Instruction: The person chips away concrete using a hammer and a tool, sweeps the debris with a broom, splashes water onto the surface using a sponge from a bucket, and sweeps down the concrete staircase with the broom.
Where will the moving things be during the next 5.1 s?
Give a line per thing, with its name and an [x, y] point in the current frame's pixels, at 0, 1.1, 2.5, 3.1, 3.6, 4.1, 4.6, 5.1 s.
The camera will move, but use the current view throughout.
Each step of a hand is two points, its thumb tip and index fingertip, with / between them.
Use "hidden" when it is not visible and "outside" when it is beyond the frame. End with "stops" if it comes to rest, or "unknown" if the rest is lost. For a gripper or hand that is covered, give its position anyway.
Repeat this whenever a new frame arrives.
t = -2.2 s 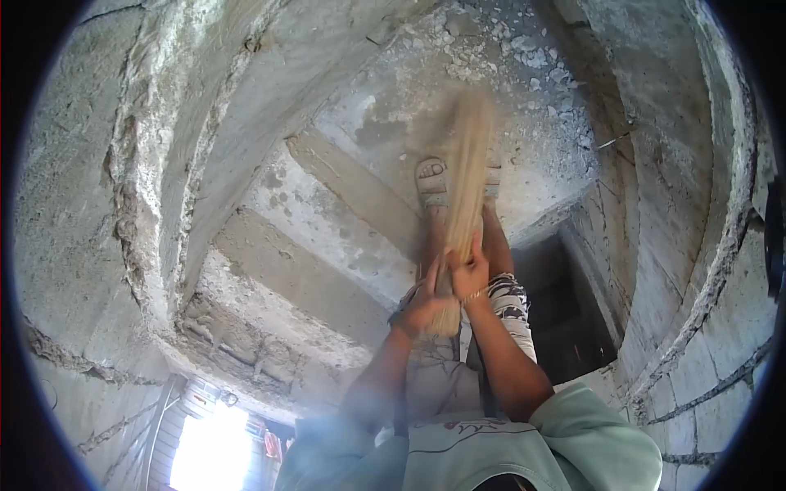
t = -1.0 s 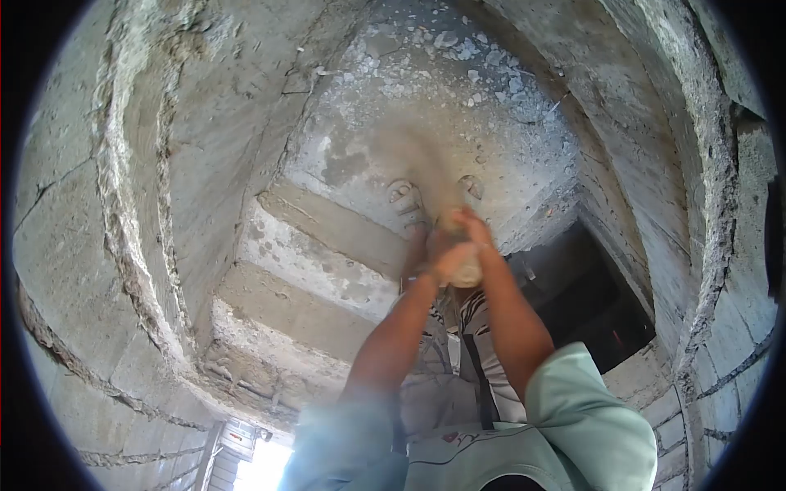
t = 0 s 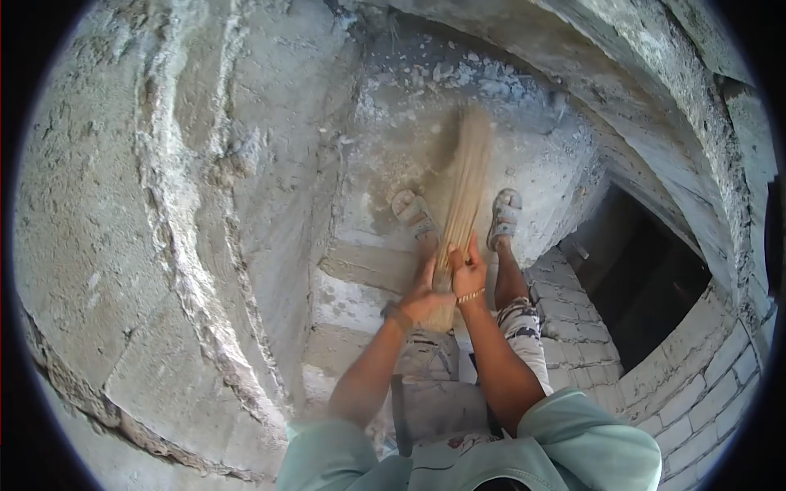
stick broom: [462, 209] [434, 152] [449, 218] [507, 227] [600, 217] [579, 195] [559, 229] [592, 242]
left hand: [451, 296]/[440, 260] [453, 208]/[437, 185] [480, 292]/[464, 259] [510, 304]/[498, 273] [600, 259]/[592, 236] [581, 231]/[576, 223] [566, 284]/[559, 267] [581, 299]/[576, 280]
right hand: [450, 248]/[464, 233] [435, 169]/[436, 162] [441, 258]/[461, 223] [494, 271]/[508, 246] [590, 233]/[592, 220] [574, 212]/[567, 194] [546, 257]/[544, 235] [577, 274]/[582, 261]

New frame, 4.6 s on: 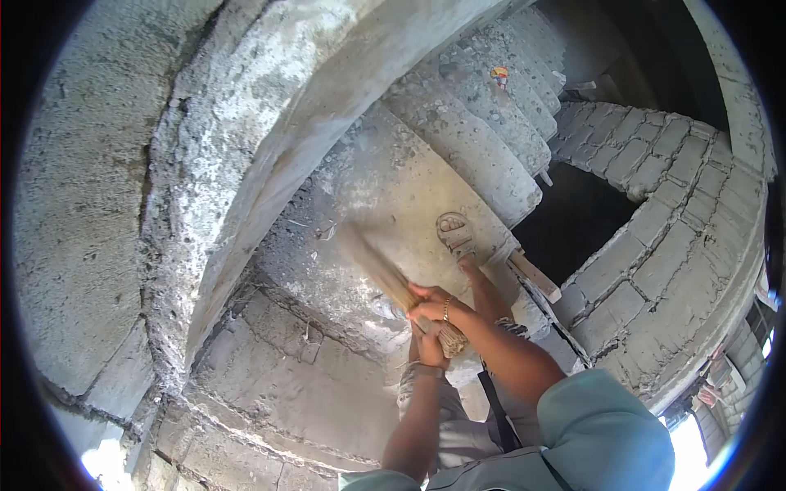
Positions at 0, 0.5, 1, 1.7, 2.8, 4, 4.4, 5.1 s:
stick broom: [393, 282] [441, 236] [439, 181] [286, 317] [294, 325] [387, 203] [396, 274] [443, 163]
left hand: [440, 318]/[432, 301] [476, 309]/[465, 286] [455, 251]/[437, 219] [311, 337]/[310, 326] [321, 369]/[315, 349] [407, 260]/[411, 250] [433, 292]/[437, 286] [456, 198]/[465, 198]
right hand: [411, 310]/[409, 280] [453, 287]/[464, 252] [435, 221]/[449, 193] [297, 331]/[299, 314] [304, 350]/[310, 324] [390, 233]/[406, 203] [409, 288]/[407, 272] [439, 182]/[438, 165]

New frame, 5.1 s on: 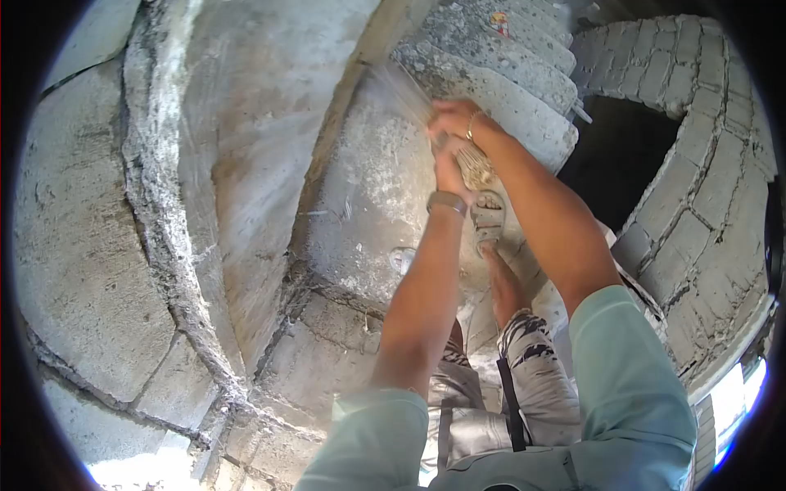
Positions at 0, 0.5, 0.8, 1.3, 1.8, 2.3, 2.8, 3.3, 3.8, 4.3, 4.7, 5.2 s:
stick broom: [430, 120] [459, 127] [439, 209] [495, 314] [445, 307] [439, 294] [468, 302] [467, 315] [434, 331] [454, 228] [524, 168] [523, 261]
left hand: [453, 152]/[464, 150] [491, 170]/[499, 158] [469, 285]/[452, 246] [356, 324]/[350, 278] [336, 322]/[346, 287] [336, 329]/[348, 297] [335, 327]/[344, 294] [337, 325]/[343, 289] [337, 322]/[342, 285] [339, 317]/[344, 281] [337, 317]/[342, 279] [345, 280]/[330, 214]
right hand: [431, 140]/[429, 124] [456, 160]/[459, 142] [432, 253]/[455, 199] [473, 364]/[486, 338] [431, 315]/[423, 311] [430, 300]/[424, 291] [463, 302]/[454, 297] [464, 302]/[460, 295] [418, 329]/[421, 319] [422, 249]/[442, 227] [519, 166]/[511, 158] [506, 272]/[513, 254]

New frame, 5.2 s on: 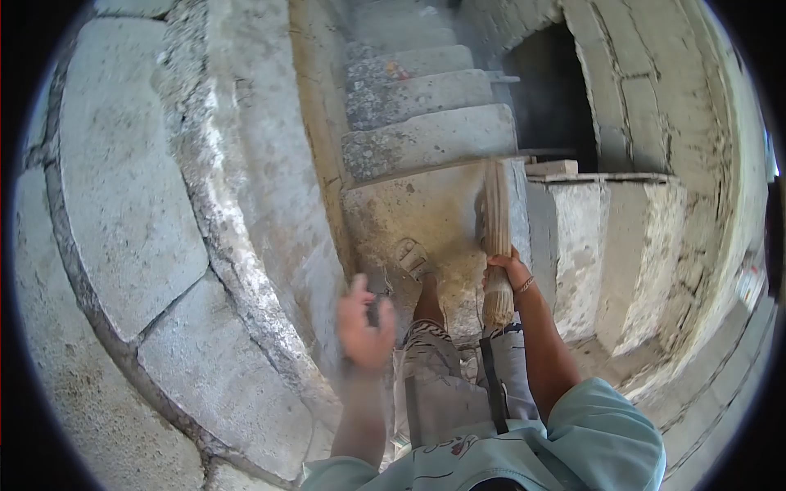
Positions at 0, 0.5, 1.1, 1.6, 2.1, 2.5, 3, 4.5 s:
stick broom: [497, 239] [488, 208] [439, 180] [403, 172] [441, 288] [429, 160] [554, 207] [646, 266]
left hand: [383, 310]/[358, 285] [278, 303]/[237, 298] [277, 290]/[237, 291] [277, 288]/[238, 293] [277, 287]/[239, 294] [278, 287]/[239, 292] [305, 277]/[259, 282] unknown
right hand: [488, 254]/[492, 240] [504, 232]/[494, 216] [460, 189]/[448, 179] [412, 185]/[402, 176] [443, 288]/[436, 284] [441, 185]/[435, 156] [573, 256]/[583, 210] [638, 300]/[643, 299]

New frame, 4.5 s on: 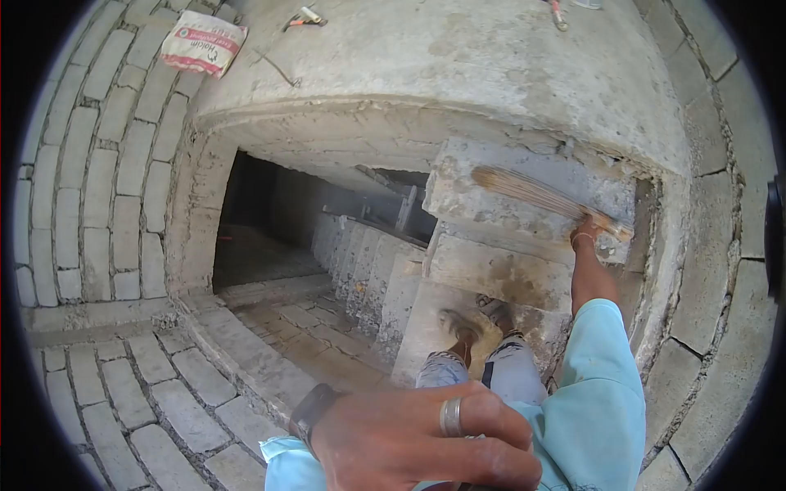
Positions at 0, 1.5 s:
stick broom: [549, 200] [476, 82]
right hand: [578, 229]/[585, 215] [402, 82]/[406, 64]

